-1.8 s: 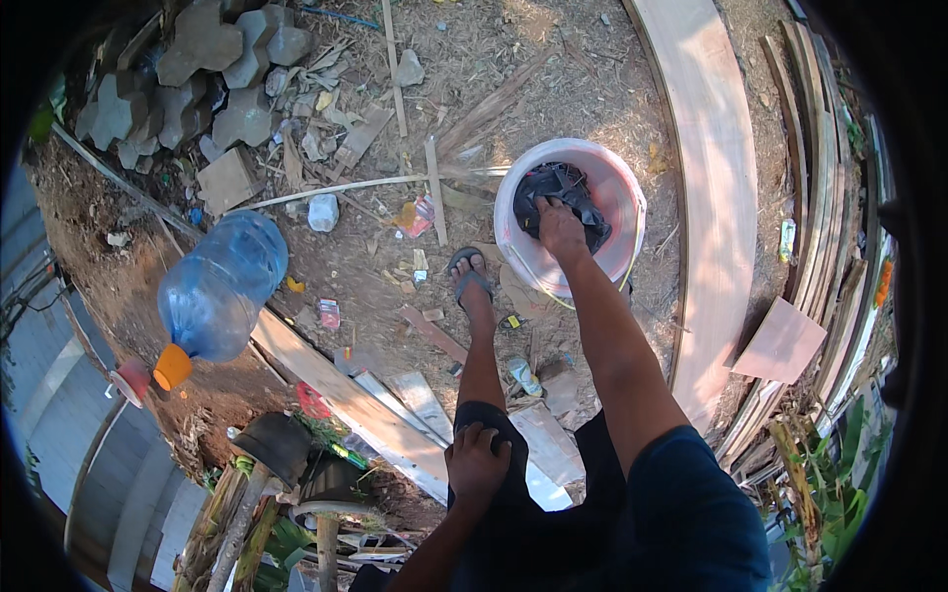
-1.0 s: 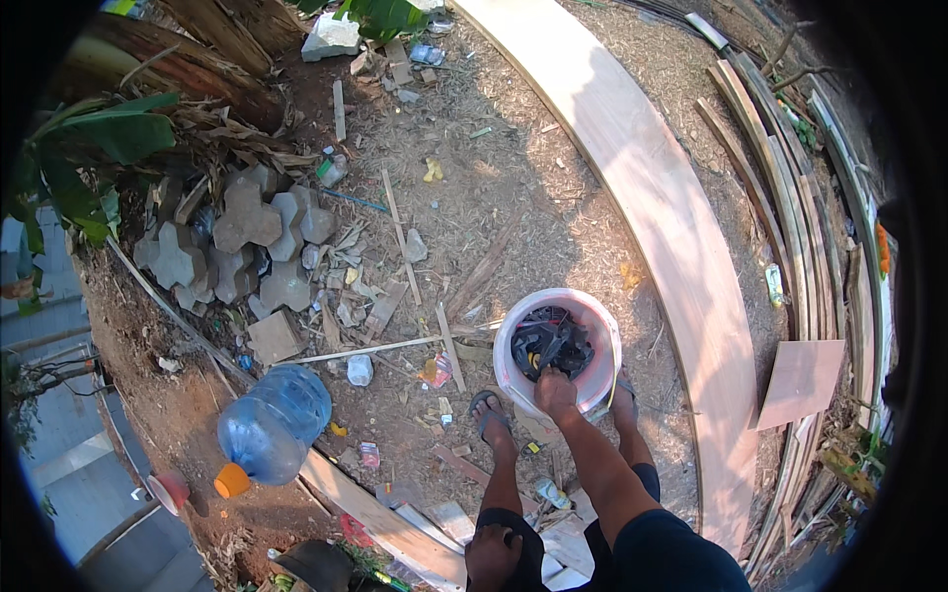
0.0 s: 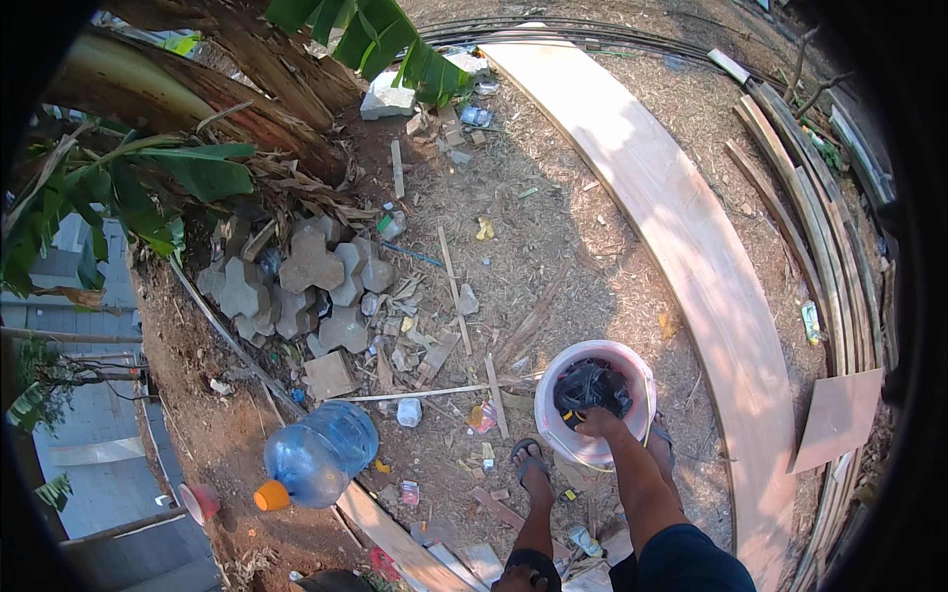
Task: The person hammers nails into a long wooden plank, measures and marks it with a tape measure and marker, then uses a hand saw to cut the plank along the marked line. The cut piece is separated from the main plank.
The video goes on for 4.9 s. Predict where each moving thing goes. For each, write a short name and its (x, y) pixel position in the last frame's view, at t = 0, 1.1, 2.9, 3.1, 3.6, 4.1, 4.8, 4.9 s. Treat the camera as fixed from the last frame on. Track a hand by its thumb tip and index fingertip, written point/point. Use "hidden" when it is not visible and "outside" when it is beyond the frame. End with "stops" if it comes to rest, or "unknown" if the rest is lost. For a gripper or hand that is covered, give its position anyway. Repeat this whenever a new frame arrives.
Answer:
yellow and black tape measure: (573, 419) (770, 495) (695, 60) (678, 41) outside outside outside outside
left hand: (544, 579)/(535, 576) (471, 518)/(458, 496) (417, 193)/(420, 199) (414, 139)/(420, 150) (403, 39)/(409, 49) (378, 103)/(389, 109) outside outside
right hand: (576, 426)/(580, 418) (765, 482)/(762, 484) (670, 40)/(686, 68) (652, 23)/(667, 47) outside outside outside outside

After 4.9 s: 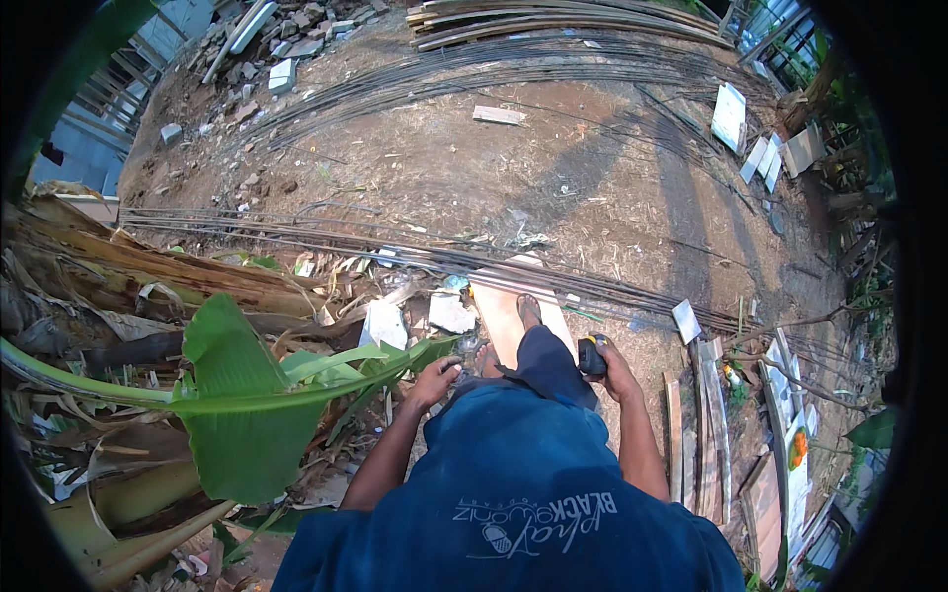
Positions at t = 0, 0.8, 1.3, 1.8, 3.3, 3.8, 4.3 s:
yellow and black tape measure: (591, 358) (544, 479) (536, 501) (506, 413) (503, 406) (521, 452) (527, 562)
left hand: (459, 369)/(461, 361) (483, 374)/(486, 384) (450, 430)/(440, 415) (448, 478)/(443, 460) (449, 473)/(443, 458) (454, 454)/(453, 436) (496, 425)/(505, 410)
right hand: (600, 345)/(589, 338) (535, 484)/(541, 458) (525, 498)/(533, 496) (500, 408)/(507, 408) (500, 392)/(498, 394) (511, 449)/(516, 448) (518, 561)/(528, 559)

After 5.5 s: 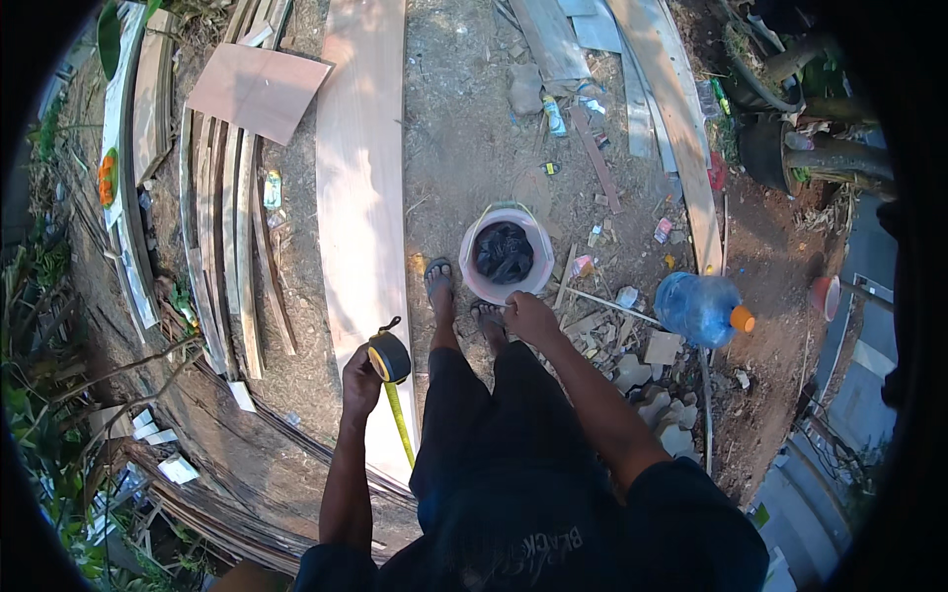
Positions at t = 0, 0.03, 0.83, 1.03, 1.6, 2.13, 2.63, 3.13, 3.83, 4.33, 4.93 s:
yellow and black tape measure: (388, 358) (384, 354) (350, 335) (365, 334) (371, 330) (321, 206) outside outside hidden hidden hidden
white marker with red cap: hidden hidden hidden (477, 294) (356, 287) (313, 156) outside outside hidden hidden hidden
left hand: (379, 355)/(384, 339) (365, 349)/(378, 338) (335, 321)/(345, 318) (354, 331)/(357, 322) (367, 338)/(371, 320) (321, 216)/(325, 204) outside outside unknown
right hand: (495, 315)/(501, 303) (509, 314)/(515, 306) (509, 295)/(511, 293) (482, 301)/(479, 299) (365, 343)/(362, 309) (306, 208)/(320, 180) outside outside unknown

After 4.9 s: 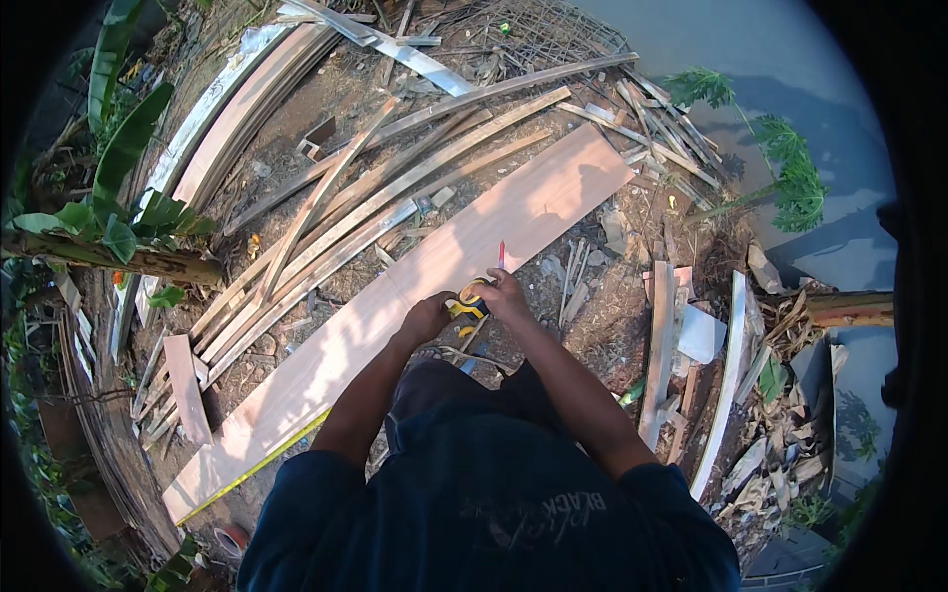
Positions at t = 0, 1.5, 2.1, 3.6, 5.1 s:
yellow and black tape measure: (471, 302) (531, 257) (560, 243) hidden hidden
white marker with red cap: (501, 259) (539, 235) (578, 232) (530, 269) (530, 267)
left hand: (448, 318)/(453, 302) (489, 286)/(486, 285) (502, 278)/(498, 278) (508, 272)/(499, 272) (508, 271)/(499, 272)
right hand: (472, 285)/(488, 268) (535, 252)/(537, 239) (566, 241)/(573, 228) (523, 273)/(521, 269) (519, 270)/(520, 267)

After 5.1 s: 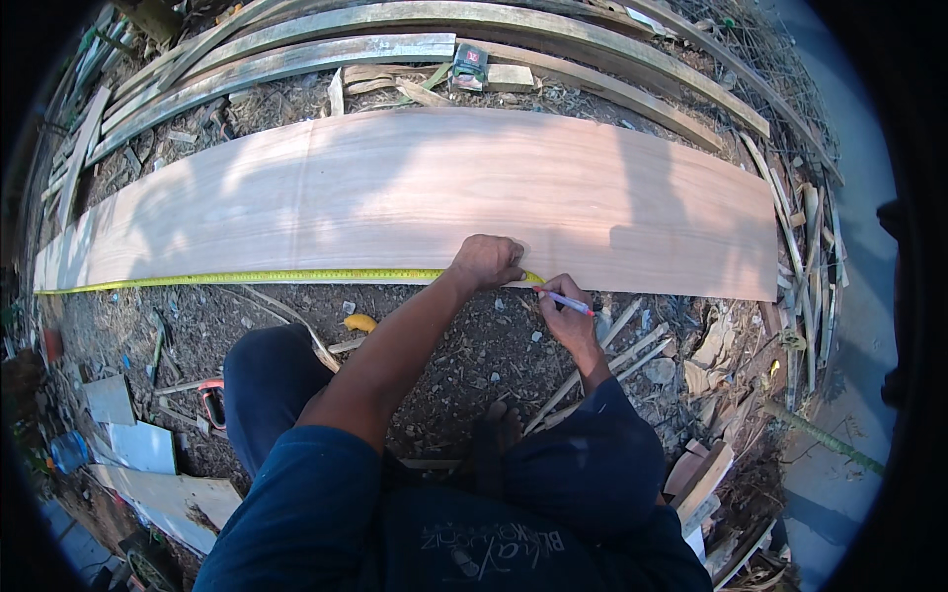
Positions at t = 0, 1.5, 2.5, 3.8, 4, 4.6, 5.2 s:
yellow and black tape measure: hidden hidden hidden hidden hidden (550, 301) (527, 332)
white marker with red cap: (567, 302) (567, 300) (567, 300) (567, 298) (567, 298) (553, 317) (531, 321)
left hand: (522, 278)/(506, 265) (524, 277)/(507, 264) (521, 276)/(503, 264) (521, 273)/(502, 261) (521, 273)/(503, 261) (521, 280)/(509, 268) (516, 348)/(514, 343)
right hand: (546, 292)/(549, 288) (545, 292)/(547, 287) (546, 292)/(546, 286) (544, 290)/(545, 285) (544, 288)/(545, 284) (538, 312)/(566, 293) (542, 333)/(546, 321)

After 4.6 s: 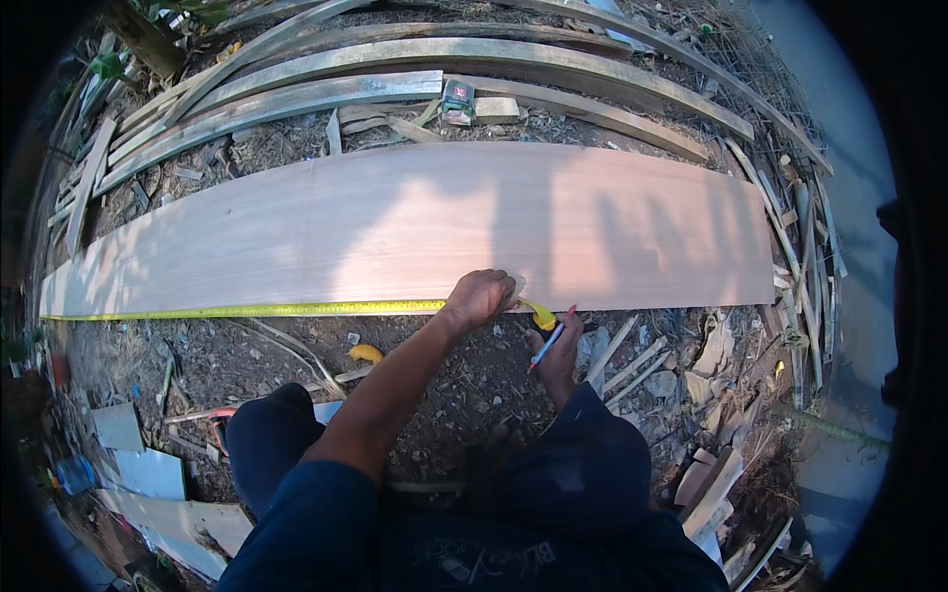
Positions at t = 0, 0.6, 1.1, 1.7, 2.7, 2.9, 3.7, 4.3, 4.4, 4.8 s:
yellow and black tape measure: (547, 324) (525, 355) (505, 383) (456, 390) (442, 389) (454, 391) (411, 419) stops
white marker with red cap: (551, 339) (529, 344) (508, 349) (462, 360) (440, 351) (451, 355) (411, 387) stops
left hand: (517, 306)/(505, 294) (516, 372)/(515, 367) (436, 380)/(431, 376) (378, 390)/(377, 386) (219, 368)/(229, 366) (281, 377)/(292, 374) (243, 392)/(253, 384) (238, 387)/(249, 377) (244, 386)/(253, 378) (283, 382)/(298, 377)
right hand: (536, 336)/(562, 315) (542, 356)/(545, 343) (483, 375)/(489, 371) (433, 382)/(436, 377) (424, 372)/(424, 379) (423, 379)/(424, 388) (392, 411)/(391, 403) (398, 422)/(397, 415) (398, 420)/(398, 413) (388, 410)/(388, 405)

